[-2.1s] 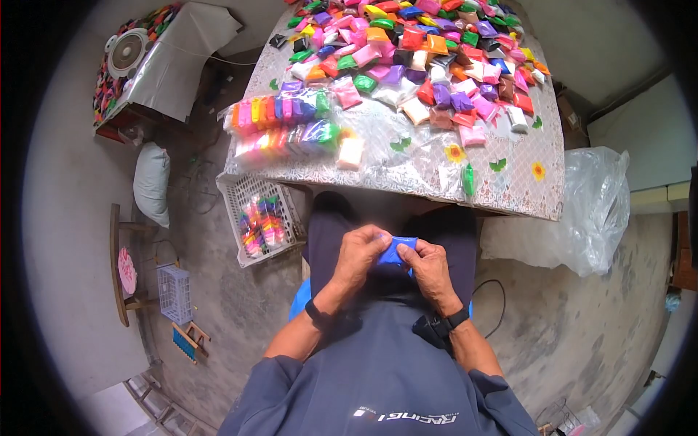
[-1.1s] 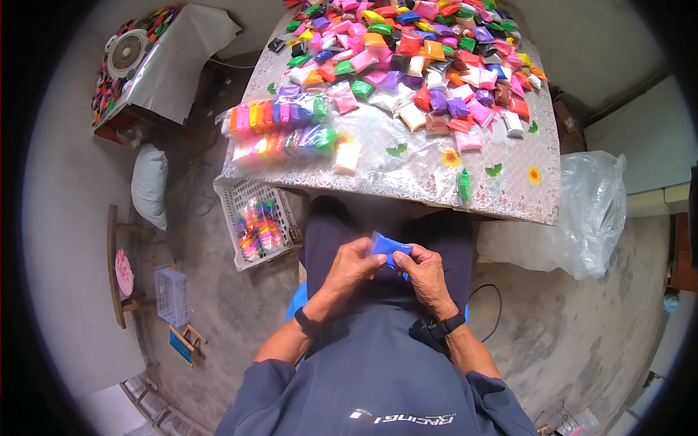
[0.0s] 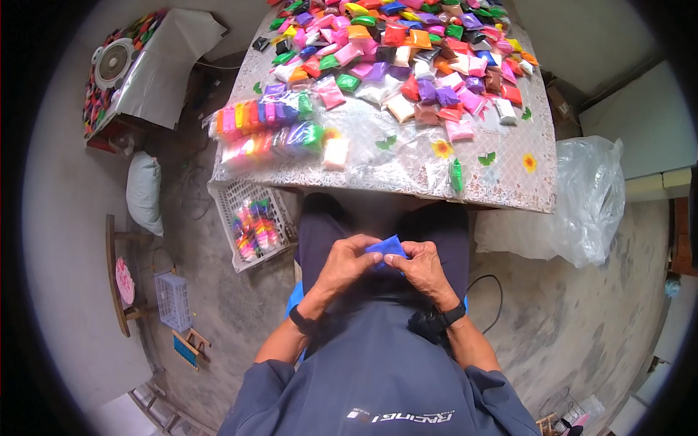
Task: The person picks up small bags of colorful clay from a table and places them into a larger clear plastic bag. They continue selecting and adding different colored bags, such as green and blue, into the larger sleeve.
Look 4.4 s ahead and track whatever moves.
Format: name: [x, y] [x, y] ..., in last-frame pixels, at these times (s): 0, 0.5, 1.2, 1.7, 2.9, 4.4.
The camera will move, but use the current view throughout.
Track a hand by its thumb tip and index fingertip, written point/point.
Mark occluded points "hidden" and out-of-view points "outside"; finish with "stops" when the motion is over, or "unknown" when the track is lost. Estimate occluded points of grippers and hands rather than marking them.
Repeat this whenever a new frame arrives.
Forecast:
blue clay packet: [386, 250] [387, 248] [386, 251] [384, 242] [377, 254] [411, 224]
left hand: [383, 252]/[384, 244] [386, 251]/[386, 245] [387, 250]/[384, 243] [383, 243]/[381, 237] [373, 250]/[376, 242] [408, 214]/[407, 193]
right hand: [388, 255]/[388, 256] [392, 248]/[390, 249] [391, 245]/[391, 250] [388, 244]/[390, 250] [402, 241]/[396, 247] [425, 227]/[416, 236]

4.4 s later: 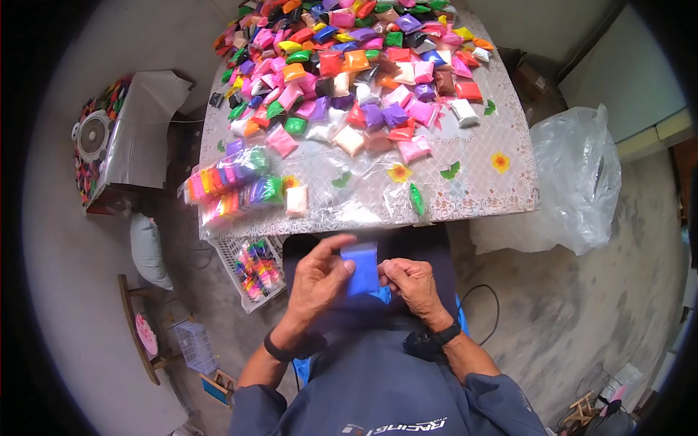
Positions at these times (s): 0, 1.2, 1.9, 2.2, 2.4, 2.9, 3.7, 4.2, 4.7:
blue clay packet: [360, 269] [404, 187] [409, 200] [408, 195] [409, 197] [405, 189] [408, 190] [397, 202] [391, 207]
green clay packet: [416, 198] [416, 198] [416, 198] [416, 198] [416, 198] [406, 209] [407, 206] [403, 215] [398, 219]
clear plastic sleeve: [369, 205] [384, 207] [383, 210] [382, 208] [384, 209] [378, 192] [389, 195] [387, 207] [383, 207]
left hand: [354, 261]/[353, 239] [404, 176]/[400, 164] [405, 184]/[400, 173] [409, 190]/[401, 172] [410, 195]/[403, 174] [400, 197]/[401, 176] [397, 206]/[402, 179] [380, 246]/[368, 234] [373, 220]/[381, 222]
right hand: [384, 264]/[378, 273] [425, 225]/[417, 233] [419, 225]/[413, 231] [424, 224]/[421, 228] [438, 219]/[439, 219] [399, 230]/[397, 232] [416, 187]/[409, 181] [413, 187]/[407, 182] [408, 191]/[402, 187]

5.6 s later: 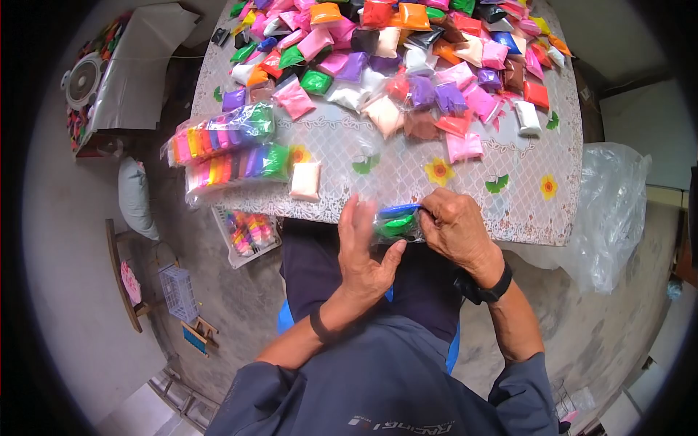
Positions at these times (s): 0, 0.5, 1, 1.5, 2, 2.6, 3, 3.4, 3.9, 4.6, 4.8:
blue clay packet: [398, 210] [397, 211] [391, 217] [393, 222] [399, 210] [416, 181] [417, 190] [419, 199] [412, 219] stops
green clay packet: [398, 226] [399, 226] [401, 235] [404, 235] [410, 222] [420, 203] [424, 215] [427, 218] [427, 223] [429, 221] [431, 219]
clear plastic sleeve: [397, 187] [397, 189] [400, 193] [400, 194] [414, 192] [399, 169] [384, 182] [382, 191] [387, 202] [386, 211] [389, 211]
left hand: [403, 237]/[371, 197] [392, 240]/[396, 218] [389, 251]/[399, 236] [386, 239]/[390, 231] [393, 223]/[395, 221] [404, 196]/[400, 194] [413, 203]/[406, 195] [419, 202]/[422, 189] [421, 206]/[413, 196] [411, 214]/[427, 195] [415, 212]/[436, 184]
right hand: [427, 210]/[427, 206] [421, 212]/[423, 210] [425, 217]/[418, 211] [425, 215]/[423, 206] [452, 207]/[455, 209] [455, 140]/[458, 152] [442, 247]/[431, 251] [430, 235]/[407, 230] [438, 234]/[411, 228] [443, 224]/[410, 232] [444, 223]/[414, 233]

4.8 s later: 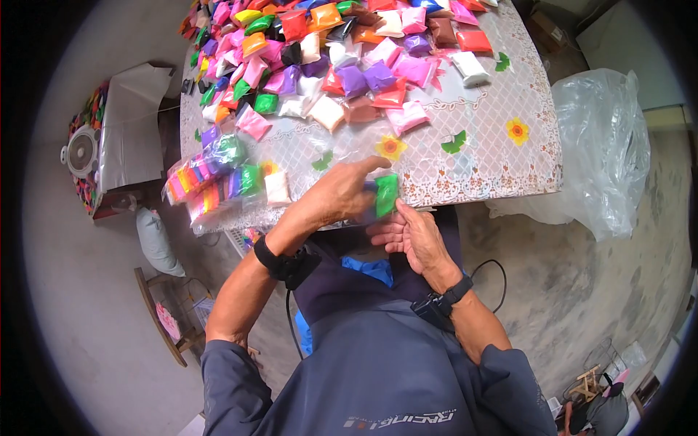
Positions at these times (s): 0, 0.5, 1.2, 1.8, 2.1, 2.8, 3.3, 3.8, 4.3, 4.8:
blue clay packet: [369, 198] [370, 197] [376, 198] [390, 203] [396, 201] [399, 202] [397, 202] [392, 202] stops
green clay packet: [385, 194] [386, 195] [390, 195] [402, 196] [405, 195] [406, 197] [403, 198] [398, 192] [395, 192] [397, 198]
clear plastic sleeve: [345, 196] [346, 199] [352, 210] [358, 217] [361, 220] [361, 224] [357, 226] [354, 224] [349, 214] [351, 215]
left hand: [367, 192]/[385, 160] [373, 191]/[386, 164] [382, 187]/[375, 163] [391, 195]/[378, 183] [398, 197]/[387, 187] [406, 193]/[388, 190] [393, 196]/[387, 193] [387, 199]/[382, 194] stops
right hand: [401, 195]/[379, 213] [401, 194]/[380, 218] [405, 205]/[406, 220] [419, 197]/[418, 181] [418, 192]/[414, 182] [418, 190]/[412, 180] [414, 199]/[406, 187] [400, 205]/[403, 189] [397, 208]/[398, 185] [389, 217]/[401, 191]

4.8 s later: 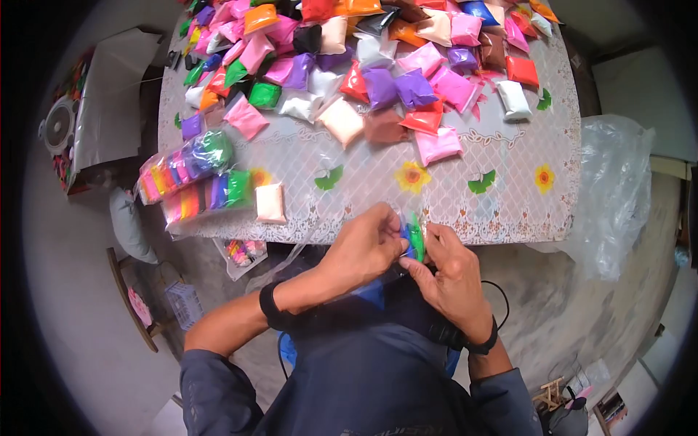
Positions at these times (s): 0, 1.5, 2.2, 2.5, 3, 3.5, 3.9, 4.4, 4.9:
blue clay packet: [407, 242] [411, 243] [415, 234] [416, 243] [413, 233] [403, 238] [403, 236] [402, 235] [395, 234]
green clay packet: [417, 240] [422, 237] [428, 231] [429, 234] [428, 230] [416, 238] [414, 237] [413, 233] [408, 232]
clear plastic sleeve: [362, 253] [353, 253] [351, 245] [351, 249] [345, 251] [336, 245] stops
left hand: [399, 243]/[396, 229] [409, 236]/[403, 216] [411, 246]/[412, 200] [406, 267]/[418, 224] [351, 334]/[351, 328] [332, 294]/[329, 284] [367, 303]/[365, 291] [406, 291]/[401, 262] [402, 281]/[394, 250]
right hand: [406, 262]/[423, 234] [420, 256]/[420, 242] [426, 251]/[438, 229] [427, 248]/[437, 228] [427, 251]/[441, 230] [417, 256]/[433, 234] [423, 257]/[435, 237] [430, 256]/[438, 237] [419, 264]/[429, 238]

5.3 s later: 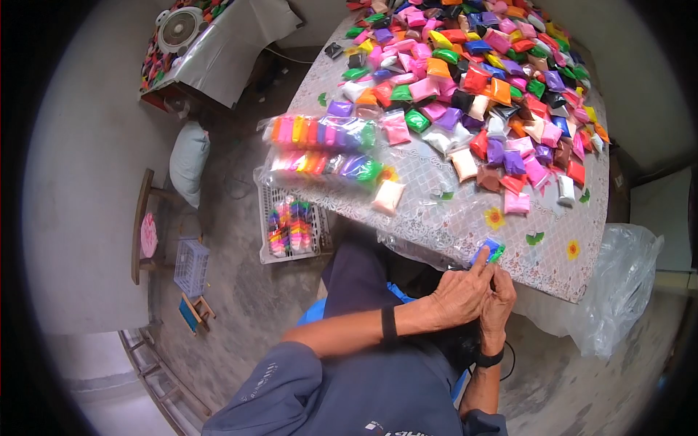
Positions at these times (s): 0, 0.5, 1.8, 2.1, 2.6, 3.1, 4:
left hand: [486, 288]/[489, 263] [480, 287]/[488, 259] [472, 298]/[476, 286] [407, 308]/[403, 297] [354, 207]/[345, 185] [347, 211]/[344, 193] [363, 237]/[365, 227]
right hand: [484, 274]/[491, 261] [488, 277]/[497, 261] [490, 246]/[497, 259] stops

